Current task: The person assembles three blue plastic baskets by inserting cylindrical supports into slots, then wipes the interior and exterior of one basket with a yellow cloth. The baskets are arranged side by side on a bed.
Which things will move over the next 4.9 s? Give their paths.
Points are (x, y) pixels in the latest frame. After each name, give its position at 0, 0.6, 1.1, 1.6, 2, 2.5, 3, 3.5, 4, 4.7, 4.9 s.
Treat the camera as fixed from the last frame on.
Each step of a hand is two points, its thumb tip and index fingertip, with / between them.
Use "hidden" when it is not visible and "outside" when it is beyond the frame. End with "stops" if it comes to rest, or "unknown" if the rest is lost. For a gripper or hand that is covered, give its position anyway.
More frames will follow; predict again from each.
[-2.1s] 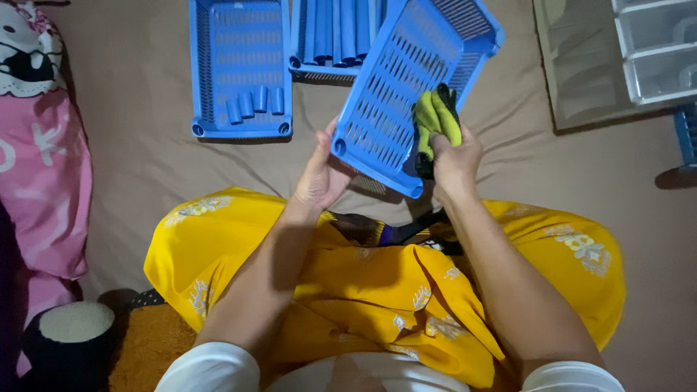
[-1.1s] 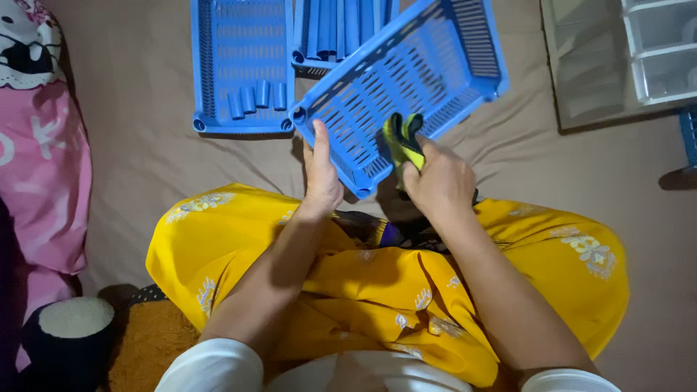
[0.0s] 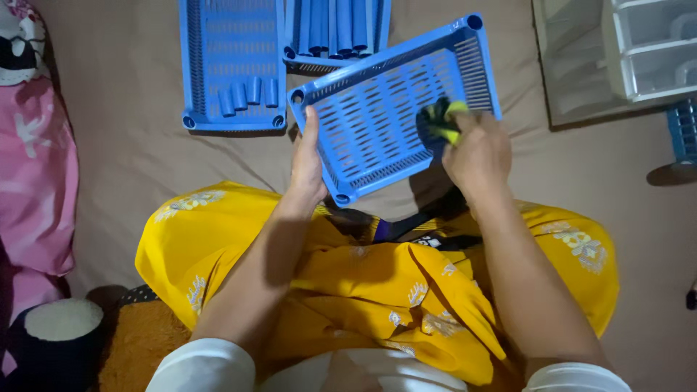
blue slotted plastic basket: (395, 111) (419, 129) (422, 136) (429, 141) (433, 142) (405, 115) (388, 117) (377, 98) (346, 78) (351, 95) (345, 92)
yellow and black cloth: (441, 123) (445, 105) (440, 109) (373, 132) (361, 141) (369, 173) (378, 161) (424, 132) (376, 153) (360, 182) (397, 152)
left hand: (309, 110)/(339, 104) (327, 123)/(364, 124) (332, 125)/(367, 127) (340, 128)/(365, 128) (341, 128)/(362, 125) (316, 118)/(338, 107) (307, 112)/(325, 106) (296, 100)/(312, 84) (351, 138)/(344, 118) (310, 115)/(325, 100) (305, 115)/(321, 102)
right hand: (452, 141)/(451, 111) (432, 122)/(437, 104) (435, 138)/(444, 104) (379, 151)/(381, 122) (362, 157)/(365, 129) (387, 190)/(374, 173) (398, 188)/(382, 161) (438, 144)/(432, 128) (376, 179)/(379, 148) (383, 199)/(362, 180) (409, 175)/(395, 154)

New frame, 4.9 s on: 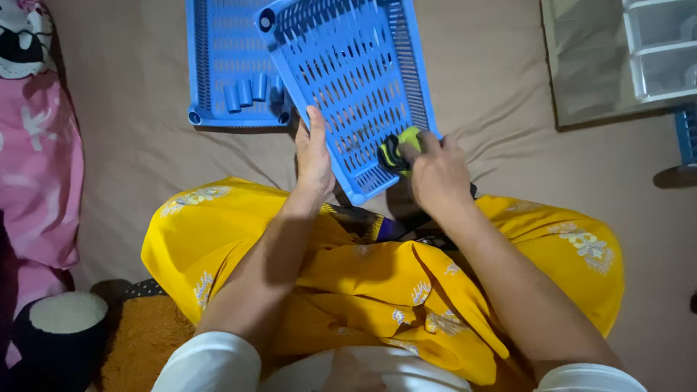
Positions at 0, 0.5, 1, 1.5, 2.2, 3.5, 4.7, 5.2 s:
blue slotted plastic basket: (348, 89) (349, 92) (378, 101) (409, 78) (399, 100) (427, 137) (432, 136) (433, 136)
yellow and black cloth: (401, 150) (391, 161) (425, 126) (428, 125) (417, 132) (374, 132) (435, 110) (467, 97)
left hand: (309, 112)/(324, 99) (309, 111)/(323, 99) (342, 118)/(345, 109) (368, 149)/(361, 121) (318, 118)/(326, 101) (340, 124)/(369, 125) stops
right hand: (413, 173)/(399, 152) (401, 186)/(393, 163) (428, 136)/(431, 110) (427, 136)/(433, 117) (422, 159)/(417, 122) (385, 166)/(377, 128) (439, 106)/(448, 94) (477, 91)/(480, 79)

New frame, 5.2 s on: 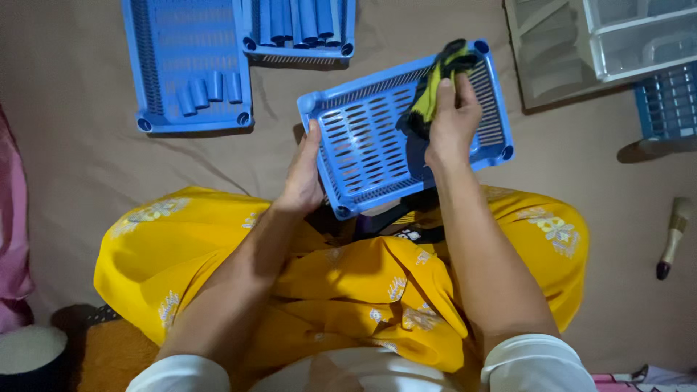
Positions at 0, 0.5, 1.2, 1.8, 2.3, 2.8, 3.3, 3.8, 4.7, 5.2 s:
blue slotted plastic basket: (405, 128) (408, 118) (389, 89) (371, 105) (391, 125) (389, 121) (390, 122) (395, 118) (382, 113) (383, 110)
yellow and black cloth: (438, 87) (328, 145) (341, 156) (417, 125) (416, 99) (427, 91) (409, 93) (330, 123) (418, 131) (351, 152)
left hand: (309, 122)/(340, 116) (296, 119)/(333, 117) (273, 105)/(305, 89) (271, 101)/(302, 88) (315, 130)/(316, 116) (317, 139)/(309, 115) (316, 140)/(309, 117) (319, 139)/(311, 110) (304, 135)/(295, 106) (301, 132)/(290, 104)
right hand: (447, 81)/(450, 68) (328, 146)/(322, 125) (351, 173)/(349, 152) (409, 142)/(417, 122) (400, 125)/(409, 102) (415, 114)/(423, 95) (408, 117)/(408, 92) (337, 151)/(327, 127) (428, 136)/(429, 130) (369, 162)/(356, 144)

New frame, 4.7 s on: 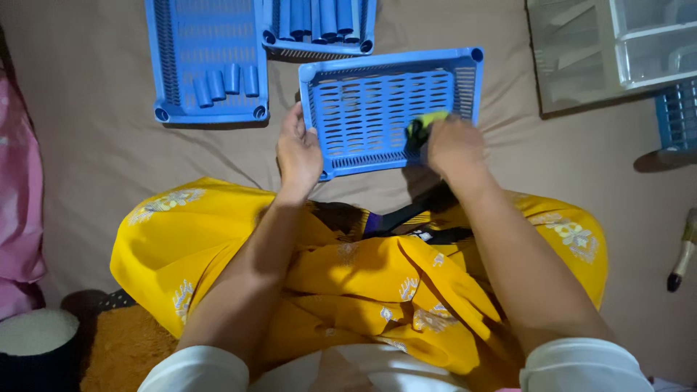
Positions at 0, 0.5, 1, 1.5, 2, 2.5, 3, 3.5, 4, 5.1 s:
blue slotted plastic basket: (390, 112) (390, 109) (387, 109) (397, 108) (379, 105) (374, 75) (334, 76) (341, 77) (341, 79) (395, 68)
yellow and black cloth: (425, 131) (359, 150) (386, 139) (374, 150) (414, 142) (397, 141) (367, 143) (353, 155) (360, 150) (404, 125)
left hand: (312, 132)/(304, 103) (309, 128)/(299, 100) (310, 125)/(300, 98) (314, 126)/(304, 101) (298, 117)/(290, 88) (328, 124)/(285, 72) (322, 123)/(306, 99) (327, 127)/(316, 104) (327, 127)/(315, 102) (342, 137)/(325, 94)
right hand: (435, 136)/(435, 130) (375, 160)/(364, 142) (396, 159)/(398, 129) (388, 171)/(376, 143) (426, 153)/(425, 142) (396, 160)/(408, 144) (369, 164)/(376, 127) (373, 174)/(355, 145) (373, 172)/(366, 144) (408, 125)/(399, 123)

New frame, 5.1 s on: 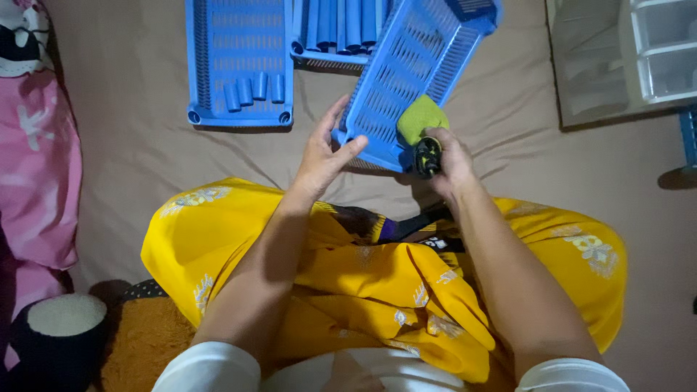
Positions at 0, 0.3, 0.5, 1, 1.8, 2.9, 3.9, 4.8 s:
blue slotted plastic basket: (416, 74) (393, 82) (390, 85) (405, 96) (400, 95) (429, 103) (437, 101) (423, 109)
yellow and black cloth: (424, 131) (390, 149) (408, 151) (409, 127) (389, 140) (488, 138) (526, 105) (410, 124)
left hand: (362, 140)/(347, 99) (342, 122)/(325, 95) (327, 114)/(321, 97) (325, 110)/(330, 90) (320, 109)/(330, 94) (324, 127)/(352, 132) (356, 137)/(365, 133) (338, 121)/(354, 125)
right hand: (428, 130)/(418, 128) (394, 144)/(386, 145) (418, 144)/(414, 152) (402, 153)/(403, 123) (395, 164)/(392, 134) (545, 96)/(508, 78) (544, 93)/(545, 83) (407, 155)/(406, 109)

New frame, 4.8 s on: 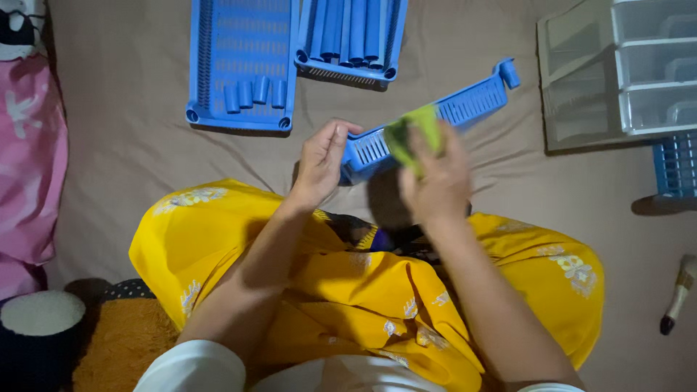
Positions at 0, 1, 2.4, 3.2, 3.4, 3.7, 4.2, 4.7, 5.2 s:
blue slotted plastic basket: (427, 125) (417, 128) (431, 97) (416, 124) (419, 119) (416, 123) (463, 107) (429, 123) (420, 127)
yellow and black cloth: (414, 138) (479, 109) (375, 184) (454, 125) (413, 144) (480, 119) (403, 148) (406, 152) (415, 140)
left hand: (343, 129)/(358, 134) (352, 139)/(355, 138) (348, 135)/(373, 119) (356, 145)/(371, 136) (355, 144)/(370, 134) (357, 139)/(369, 128) (371, 145)/(378, 137) (327, 124)/(349, 137) (328, 126)/(332, 145)
right hand: (408, 168)/(412, 124) (464, 133)/(485, 94) (376, 212)/(374, 186) (433, 158)/(454, 112) (410, 176)/(421, 134) (466, 137)/(498, 95) (393, 172)/(408, 135) (397, 172)/(414, 140) (407, 165)/(417, 132)

